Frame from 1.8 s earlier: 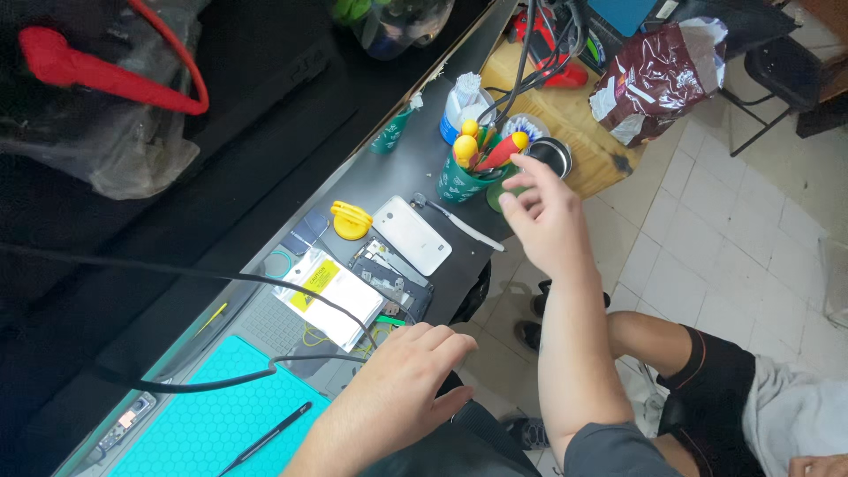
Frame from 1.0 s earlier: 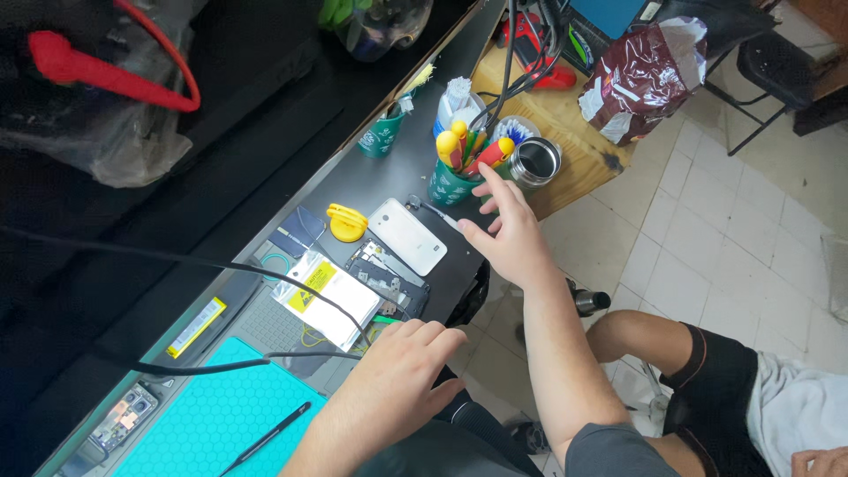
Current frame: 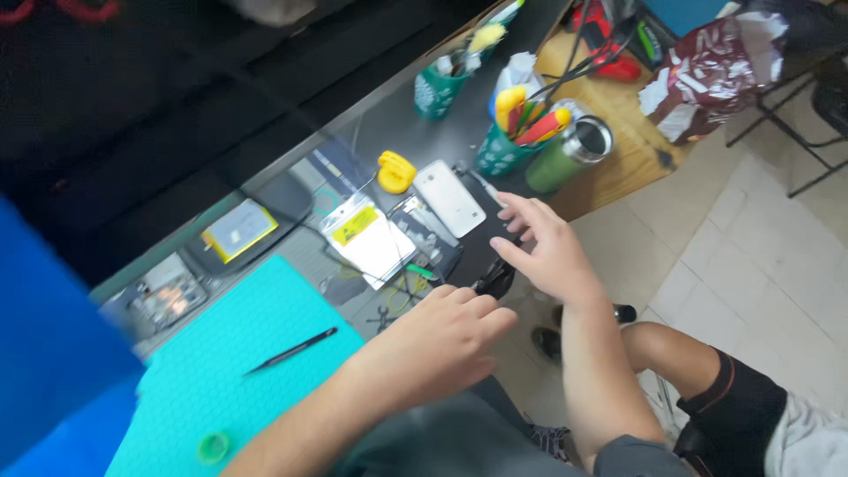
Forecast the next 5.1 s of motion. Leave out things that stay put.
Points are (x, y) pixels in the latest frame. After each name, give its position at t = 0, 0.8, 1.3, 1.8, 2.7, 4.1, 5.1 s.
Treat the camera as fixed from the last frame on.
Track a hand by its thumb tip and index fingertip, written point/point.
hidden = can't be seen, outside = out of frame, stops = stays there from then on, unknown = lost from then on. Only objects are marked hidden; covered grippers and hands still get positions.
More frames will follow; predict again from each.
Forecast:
left hand: (486, 360)/(489, 341) (311, 424)/(308, 398) (278, 416)/(276, 420) (282, 408)/(280, 406) (309, 400)/(279, 353) (372, 378)/(366, 341) (386, 380)/(382, 342)
right hand: (498, 241)/(496, 198) (330, 407)/(309, 399) (308, 363)/(290, 350) (305, 361)/(294, 352) (353, 390)/(339, 381) (413, 120)/(454, 84) (481, 174)/(521, 135)

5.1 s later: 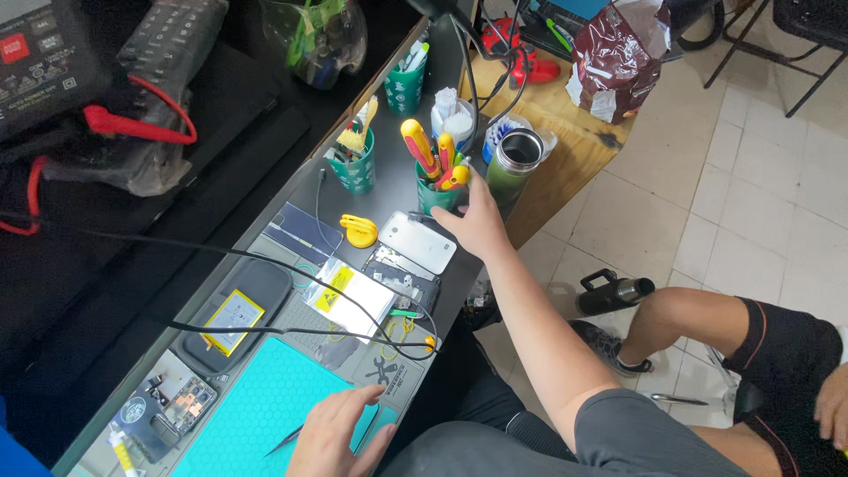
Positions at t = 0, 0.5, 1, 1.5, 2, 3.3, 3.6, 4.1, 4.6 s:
green cup of screwdrivers: (440, 189) (432, 188) (431, 187) (429, 186) (426, 188) (416, 192) stops
right hand: (433, 210)/(460, 164) (423, 205)/(444, 166) (426, 209)/(454, 161) (431, 202)/(454, 156) (421, 204)/(451, 153) (429, 231)/(440, 198) stops

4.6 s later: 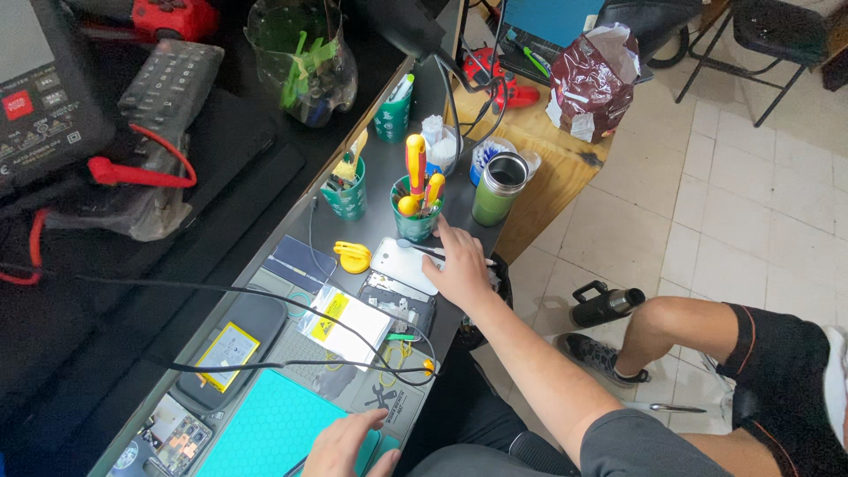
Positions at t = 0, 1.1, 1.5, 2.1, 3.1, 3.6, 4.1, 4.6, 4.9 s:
black tweezers: (297, 468) (297, 468) (297, 468) (297, 468) (297, 468) (297, 468) outside outside outside
left hand: (403, 450)/(389, 413) (395, 429)/(384, 402) (400, 445)/(381, 406) (403, 456)/(395, 434) (403, 472)/(397, 461) outside outside outside outside
right hand: (424, 257)/(434, 217) (425, 258)/(424, 218) (419, 255)/(424, 223) (420, 255)/(425, 227) (493, 245)/(520, 178) outside (303, 474)/(300, 468) (303, 473)/(303, 466) (305, 473)/(309, 467)

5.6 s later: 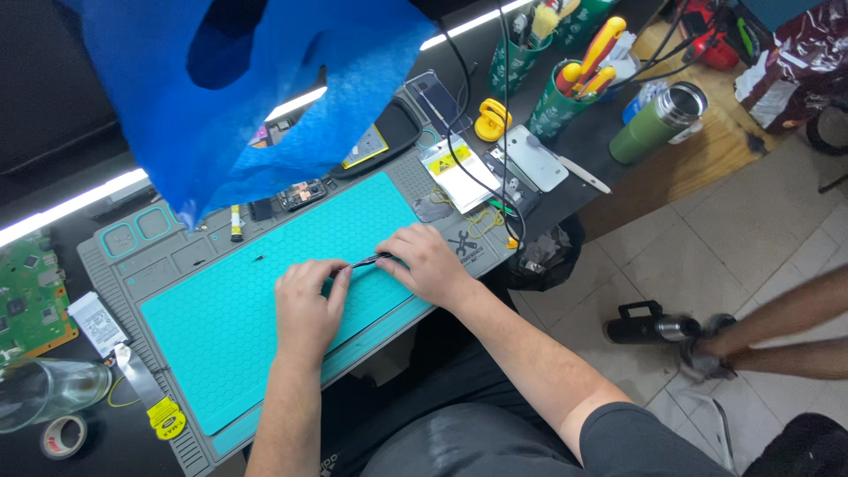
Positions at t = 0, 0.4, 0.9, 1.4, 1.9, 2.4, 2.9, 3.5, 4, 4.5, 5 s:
anti-static bag with yellow label: (460, 172) (460, 172) (460, 172) (457, 171) (440, 173) (355, 223) (324, 245) (336, 221) (380, 214) (366, 240) (361, 246)
left hand: (348, 268)/(349, 270) (345, 268)/(346, 269) (346, 272)/(345, 273) (356, 273)/(351, 272) (358, 264)/(349, 261) (378, 235)/(335, 189) (350, 234)/(332, 201) (292, 208)/(227, 197) (370, 236)/(373, 230) (400, 268)/(372, 210) (393, 253)/(371, 229)
right hand: (377, 259)/(377, 253) (380, 263)/(380, 252) (380, 266)/(381, 255) (471, 210)/(470, 173) (456, 174)/(447, 177) (354, 217)/(361, 220) (360, 203)/(355, 204) (361, 219)/(368, 229) (375, 229)/(383, 237) (366, 250)/(382, 255) (368, 253)/(375, 236)

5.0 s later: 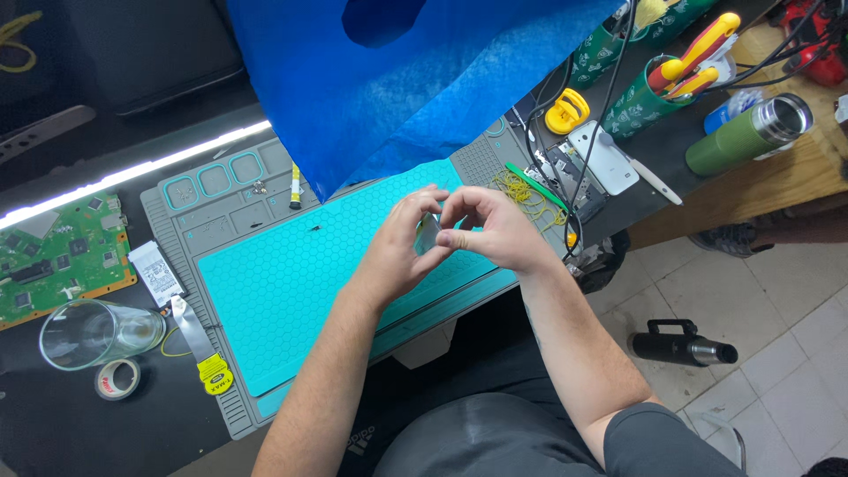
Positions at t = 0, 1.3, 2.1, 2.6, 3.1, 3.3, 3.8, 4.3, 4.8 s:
anti-static bag with yellow label: (428, 232) (412, 224) (400, 216) (402, 211) (405, 214) (406, 215) (402, 216) stops
yellow-edged phone battery: hidden hidden (461, 186) (449, 190) (439, 192) (431, 192) (423, 199) stops
left hand: (457, 243)/(439, 216) (450, 253)/(409, 183) (442, 234)/(388, 181) (439, 230)/(389, 174) (446, 233)/(396, 174) (449, 234)/(394, 175) (440, 226)/(389, 180) (437, 224)/(385, 184) (434, 221)/(383, 187)
right hand: (434, 240)/(441, 223) (448, 140)/(449, 126) (451, 185)/(485, 137) (436, 187)/(457, 144) (430, 189)/(449, 150) (422, 186)/(444, 158) (414, 195)/(429, 166) (418, 189)/(433, 175) (406, 195)/(420, 179)

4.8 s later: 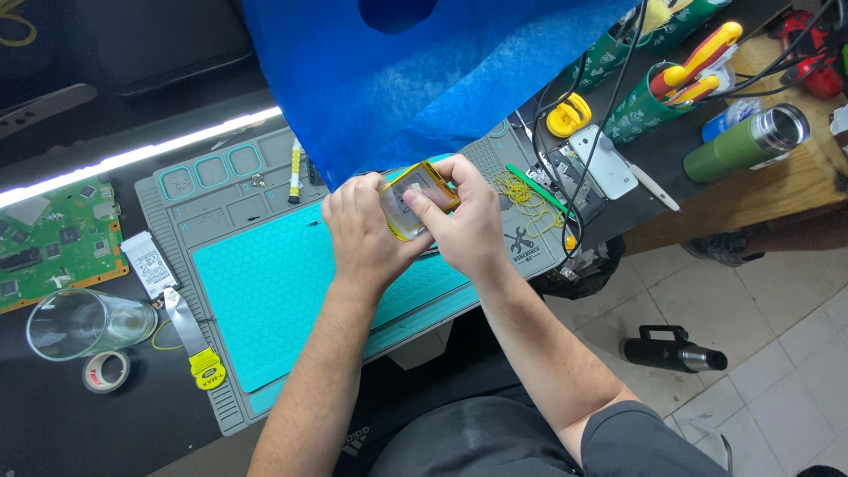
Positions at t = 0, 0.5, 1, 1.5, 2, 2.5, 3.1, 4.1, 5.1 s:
anti-static bag with yellow label: (398, 216) (396, 214) (405, 217) (419, 227) (423, 225) (416, 227) (420, 225) (414, 226) (422, 216)
yellow-edged phone battery: (419, 199) (420, 202) (432, 193) (438, 194) (442, 197) (423, 204) (422, 199) hidden hidden
left hand: (434, 219)/(384, 184) (427, 219)/(379, 190) (440, 230)/(399, 164) (414, 207)/(410, 182) (415, 206)/(418, 202) (404, 198)/(408, 191) (413, 201)/(413, 193) (400, 196)/(404, 190) (415, 220)/(411, 200)
right hand: (407, 191)/(421, 177) (414, 197)/(431, 186) (425, 184)/(438, 174) (434, 190)/(437, 174) (440, 195)/(431, 179) (431, 206)/(417, 186) (444, 187)/(431, 184) (435, 201)/(423, 200) (448, 202)/(447, 203)

